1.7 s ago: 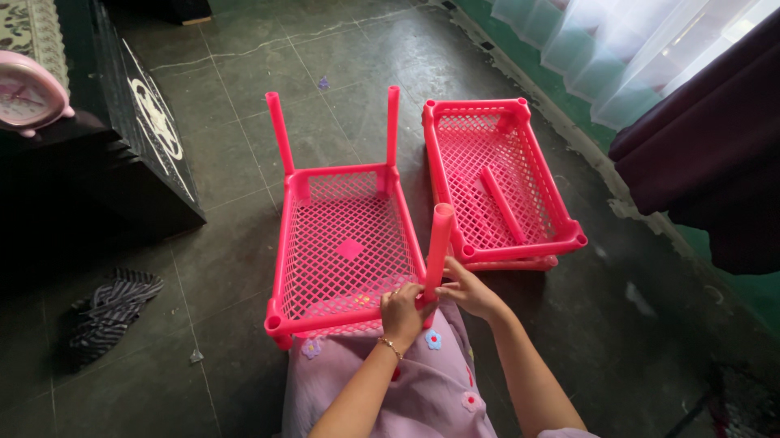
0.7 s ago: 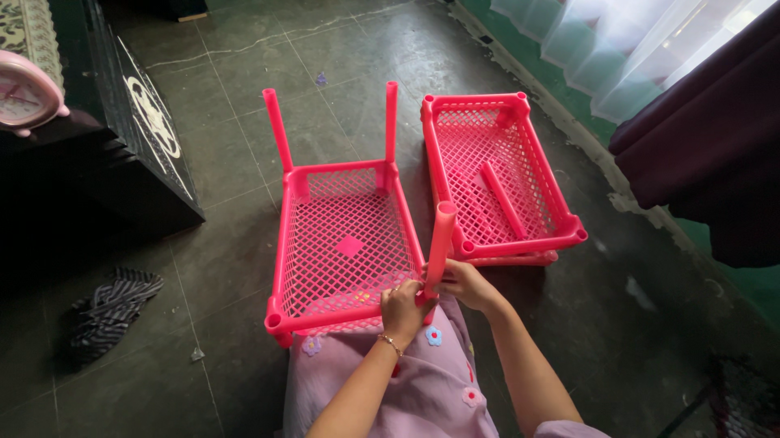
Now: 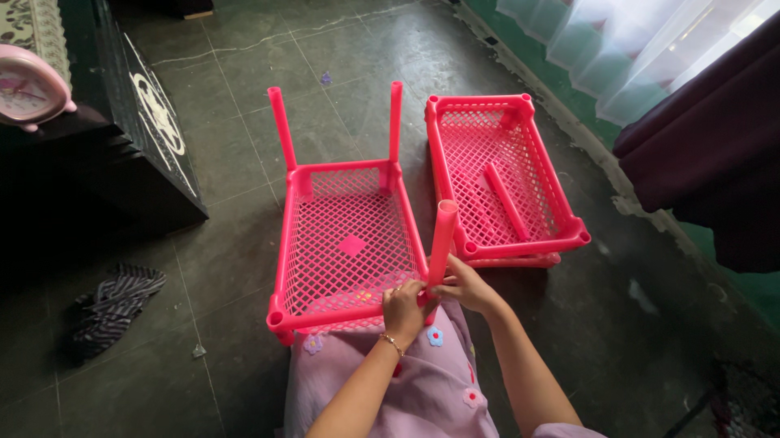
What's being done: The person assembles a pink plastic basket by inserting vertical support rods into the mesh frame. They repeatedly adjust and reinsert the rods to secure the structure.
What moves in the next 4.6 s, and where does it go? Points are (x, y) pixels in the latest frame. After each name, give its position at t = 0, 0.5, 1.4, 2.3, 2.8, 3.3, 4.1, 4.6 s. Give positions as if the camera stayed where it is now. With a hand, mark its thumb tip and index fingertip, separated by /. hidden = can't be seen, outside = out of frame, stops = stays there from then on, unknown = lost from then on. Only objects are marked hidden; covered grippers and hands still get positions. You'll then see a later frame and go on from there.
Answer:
pink mesh basket with upright posts: (351, 246) (350, 246) (351, 245) (359, 227) (360, 219) (366, 215) (336, 242) (333, 243)
pink plastic rod: (442, 246) (441, 246) (439, 246) (428, 260) (421, 278) (434, 267) (439, 273) (460, 232)
pink plastic rod: (507, 202) (507, 202) (507, 202) (507, 202) (507, 192) (517, 187) (445, 170) (285, 230)
left hand: (440, 298)/(427, 287) (440, 299)/(428, 287) (440, 298)/(426, 290) (435, 296)/(423, 282) (431, 302)/(415, 289) (418, 297)/(412, 277) (291, 319)/(262, 300) (294, 322)/(279, 304)
right hand: (432, 292)/(429, 261) (433, 290)/(426, 263) (433, 287)/(424, 265) (498, 218)/(500, 212) (511, 221)/(528, 211) (509, 208)/(511, 205) (401, 240)/(385, 206) (279, 295)/(267, 277)

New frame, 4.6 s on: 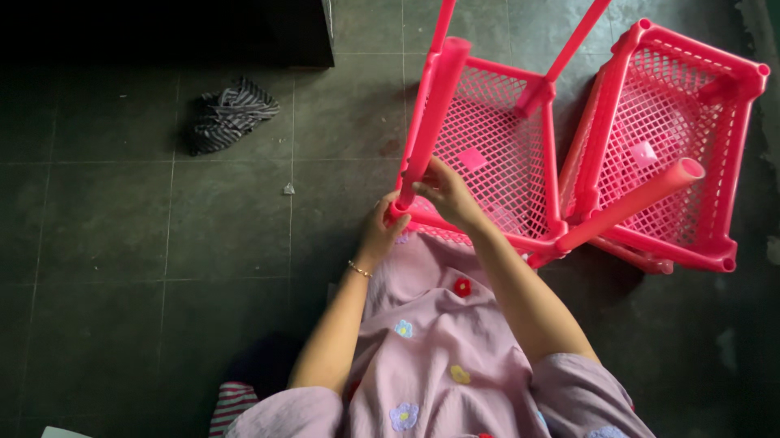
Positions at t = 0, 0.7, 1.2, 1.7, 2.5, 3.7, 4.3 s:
pink plastic rod: (431, 122) (421, 145) (419, 152) (416, 155) stops
right hand: (414, 185)/(409, 164) (403, 205)/(407, 177) (403, 205)/(401, 181) stops

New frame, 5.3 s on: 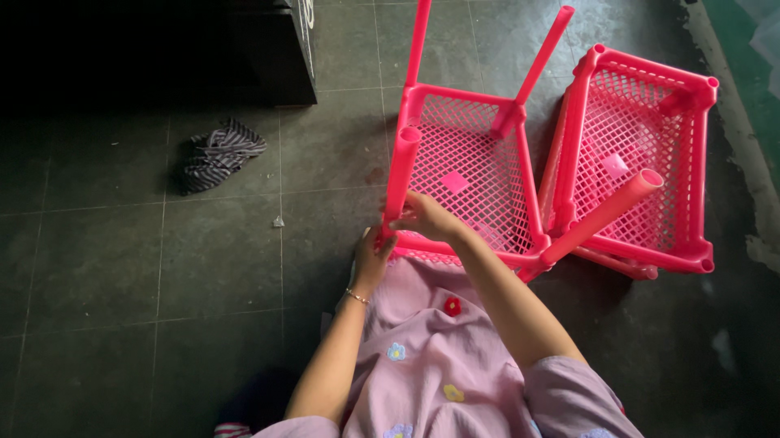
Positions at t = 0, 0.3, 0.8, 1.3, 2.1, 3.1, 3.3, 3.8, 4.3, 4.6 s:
pink mesh basket with upright posts: (462, 178) (461, 178) (461, 177) (462, 177) (458, 177) (453, 132) (448, 127) (441, 124) stops
pink plastic rod: (600, 218) (598, 218) (597, 218) (598, 218) (596, 218) (544, 206) (530, 209) (506, 216) (509, 193) (509, 193)
pink plastic rod: (400, 179) (397, 180) (398, 182) (397, 183) (389, 183) (387, 163) (382, 163) (366, 172) (374, 159) (374, 159)
left hand: (396, 236)/(389, 223) (396, 237)/(388, 220) (395, 238)/(387, 220) (395, 238)/(389, 220) (396, 236)/(381, 213) (405, 185)/(391, 169) (402, 179)/(388, 161) (391, 183)/(372, 167) (510, 237)/(508, 214) (569, 228)/(544, 198)
right hand: (392, 226)/(385, 207) (391, 228)/(387, 206) (392, 229)/(386, 211) (393, 229)/(389, 208) (658, 215)/(653, 206) (522, 187)/(523, 179) (511, 183)/(513, 173) (511, 183)/(505, 177) (666, 196)/(677, 190) (694, 243)/(722, 242)

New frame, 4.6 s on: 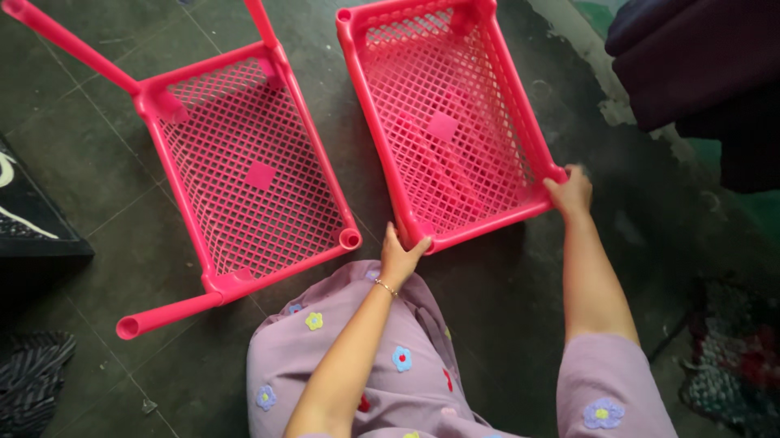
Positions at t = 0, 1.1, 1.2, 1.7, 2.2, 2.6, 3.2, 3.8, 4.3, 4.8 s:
pink mesh basket: (448, 122) (460, 49) (431, 25) (235, 92) (183, 140) (199, 141) (207, 149) (202, 153) (194, 160) (184, 163)
pink plastic rod: (350, 238) (350, 238) (350, 238) (350, 238) (350, 238) (350, 238) (350, 238) (350, 238) (346, 245) (336, 258)
left hand: (429, 241)/(392, 219) (420, 228)/(390, 188) (376, 230)/(345, 187) (162, 320)/(143, 270) (100, 341)/(94, 295) (112, 324)/(110, 282) (122, 311)/(120, 274) (109, 308)/(106, 274) (339, 273)/(319, 256) (337, 265)/(312, 251)
right hand: (543, 178)/(564, 164) (588, 132)/(592, 122) (576, 121)/(576, 110) (409, 183)/(409, 157) (343, 211)/(347, 194) (347, 212)/(350, 199) (339, 211)/(341, 203) (343, 222)/(337, 207) (334, 231)/(327, 198) (324, 249)/(318, 212)

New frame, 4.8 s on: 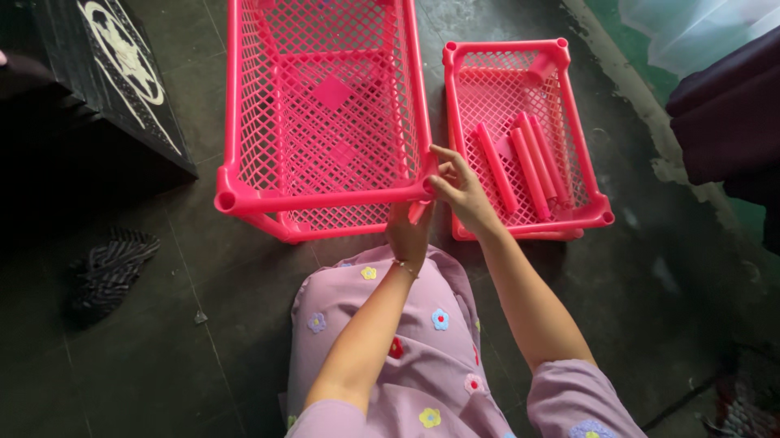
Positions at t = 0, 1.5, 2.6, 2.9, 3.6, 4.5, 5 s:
pink mesh basket with upright posts: (341, 152) (341, 152) (341, 152) (341, 152) (356, 160) (329, 177) (346, 148)
pink mesh basket: (329, 92) (331, 101) (344, 112) (344, 110) (345, 101) (315, 118) (343, 86)
pink plastic rod: (417, 211) (416, 217) (440, 223) (440, 223) (435, 220) (353, 260) (302, 225)
pink plastic rod: (264, 225) (254, 215) (301, 244) (302, 243) (299, 234) (219, 219) hidden
left hand: (432, 201)/(415, 184) (260, 209)/(248, 197) (314, 237)/(301, 227) (316, 237)/(303, 228) (312, 227)/(297, 217) (294, 214)/(235, 204) (256, 159)/(224, 125)
right hand: (430, 181)/(431, 150) (426, 210)/(425, 200) (316, 238)/(307, 233) (313, 241)/(308, 235) (461, 150)/(475, 126) (424, 130)/(418, 129) (434, 112)/(429, 112)

